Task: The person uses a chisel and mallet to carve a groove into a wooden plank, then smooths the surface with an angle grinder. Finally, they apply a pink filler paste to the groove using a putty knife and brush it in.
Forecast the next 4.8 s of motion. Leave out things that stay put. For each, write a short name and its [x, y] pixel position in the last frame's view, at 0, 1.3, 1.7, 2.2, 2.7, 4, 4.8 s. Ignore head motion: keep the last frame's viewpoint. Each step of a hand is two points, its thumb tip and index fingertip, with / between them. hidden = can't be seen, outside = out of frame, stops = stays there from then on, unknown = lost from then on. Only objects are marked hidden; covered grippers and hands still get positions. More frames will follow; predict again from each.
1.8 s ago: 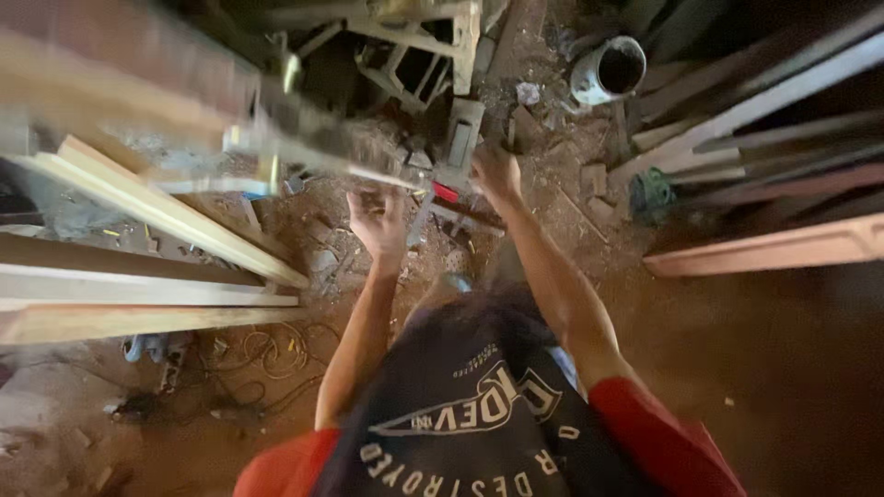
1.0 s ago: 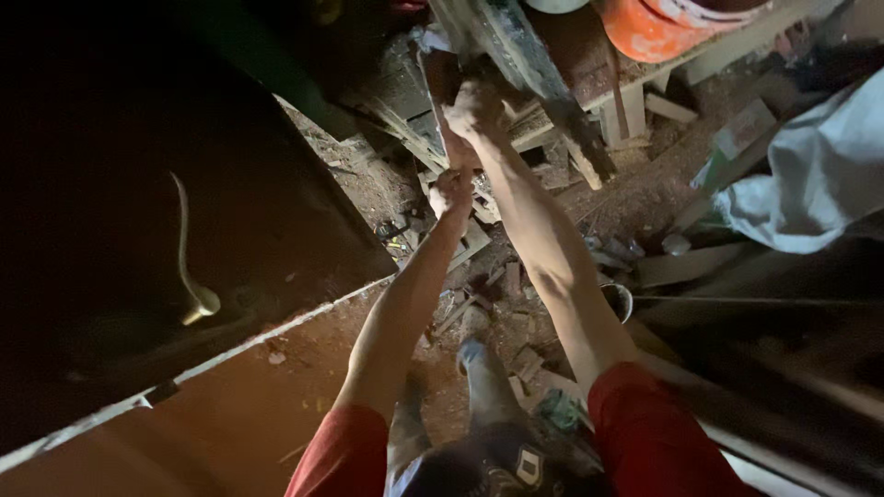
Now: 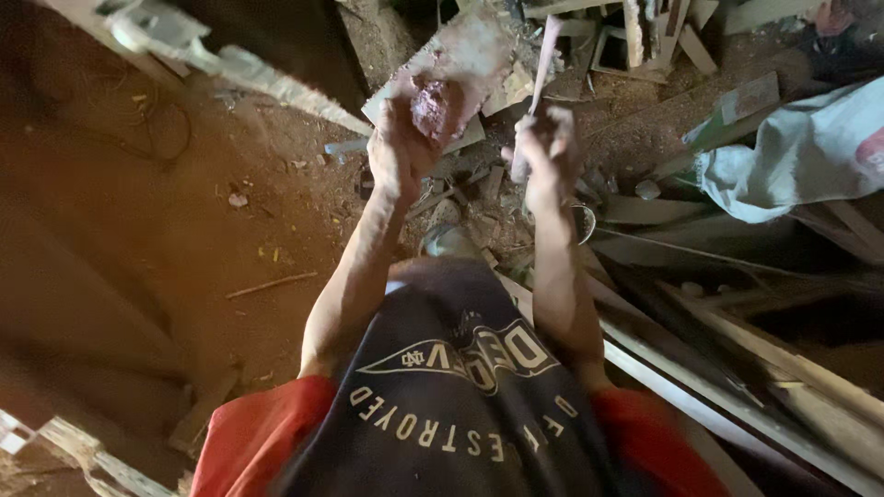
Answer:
small wooden board with pink filler: [442, 80] [412, 153] [457, 66] outside outside outside outside
putty knife: [535, 99] hidden [705, 21] outside outside outside outside
left hand: [401, 101]/[421, 96] [346, 197]/[369, 192] [399, 99]/[419, 81] outside outside outside outside
right hand: [527, 127]/[528, 120] [456, 254]/[461, 249] [652, 8]/[645, 23] outside outside outside outside

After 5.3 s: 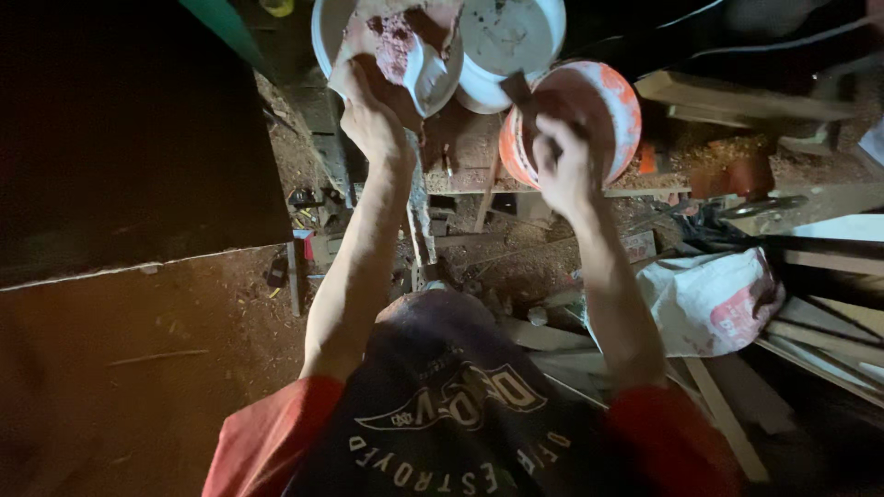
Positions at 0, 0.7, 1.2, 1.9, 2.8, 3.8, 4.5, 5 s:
small wooden board with pink filler: [401, 41] [449, 2] [479, 27] [169, 344] outside outside outside outside
putty knife: [528, 108] [580, 30] [533, 100] [344, 357] outside outside outside outside
white bucket lid: [380, 34] [459, 21] [493, 35] outside outside hidden hidden hidden
left hand: [345, 70]/[373, 65] [398, 35]/[418, 34] [441, 48]/[442, 65] [187, 410]/[223, 383] outside outside outside outside
right hand: [541, 146]/[539, 126] [591, 34]/[587, 24] [536, 128]/[541, 100] [356, 363]/[336, 355] outside outside outside outside

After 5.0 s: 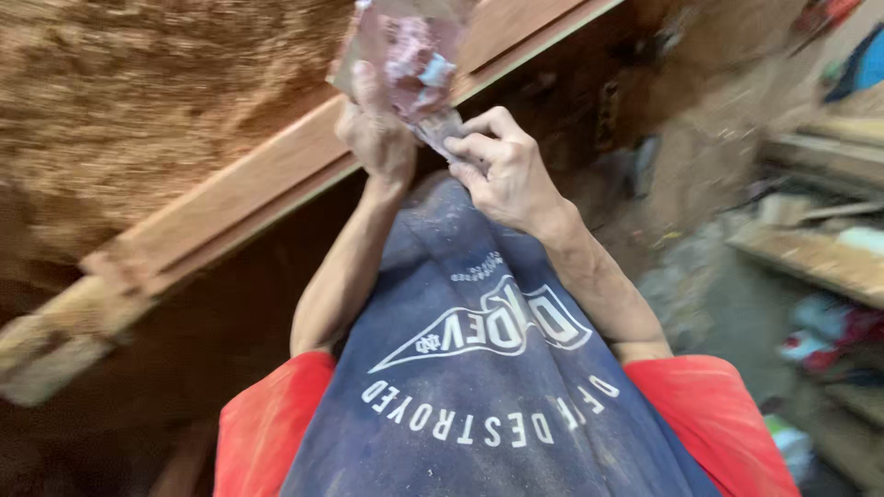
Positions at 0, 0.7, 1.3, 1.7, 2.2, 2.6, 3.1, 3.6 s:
small wooden board with pink filler: [405, 48] [333, 45] [352, 51] [352, 57] [358, 49] [362, 59] [365, 67] [367, 54]
putty knife: [445, 135] outside [565, 29] outside [600, 6] [568, 39] [549, 14] [574, 20]
left hand: [362, 77]/[375, 49] [313, 98]/[295, 70] [324, 97]/[307, 73] [309, 116]/[301, 81] [316, 123]/[314, 66] [322, 111]/[320, 64] [322, 112]/[322, 67] [337, 84]/[316, 63]
right hand: [453, 163]/[449, 140] [616, 8]/outside outside outside unknown

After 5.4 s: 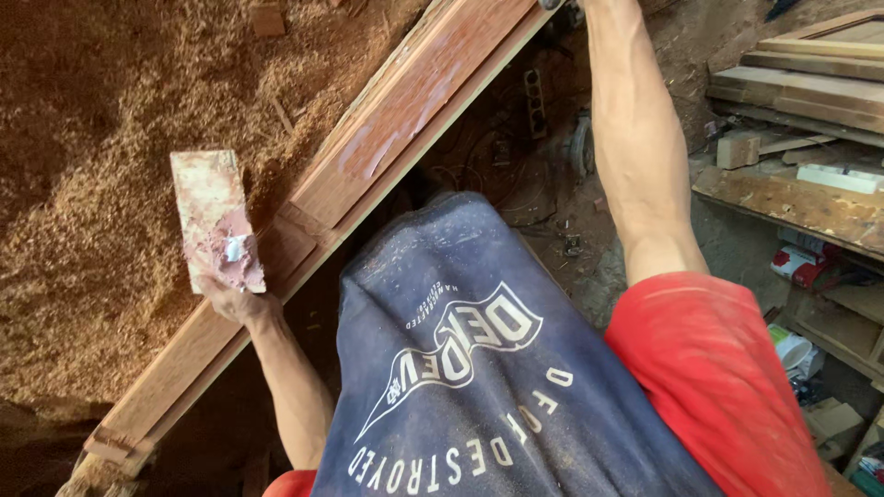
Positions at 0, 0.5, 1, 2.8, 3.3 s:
small wooden board with pink filler: [217, 221] [225, 224] [229, 240] [220, 374] [229, 371]
putty knife: [550, 4] [492, 88] [471, 100] [257, 235] [252, 255]
left hand: [199, 291]/[196, 261] [205, 288]/[198, 253] [210, 272]/[214, 251] [213, 420]/[216, 384] [223, 417]/[226, 380]
right hand: [542, 11]/outside [487, 54]/[481, 31] [455, 86]/[447, 73] [263, 203]/[256, 213] [265, 240]/[256, 254]

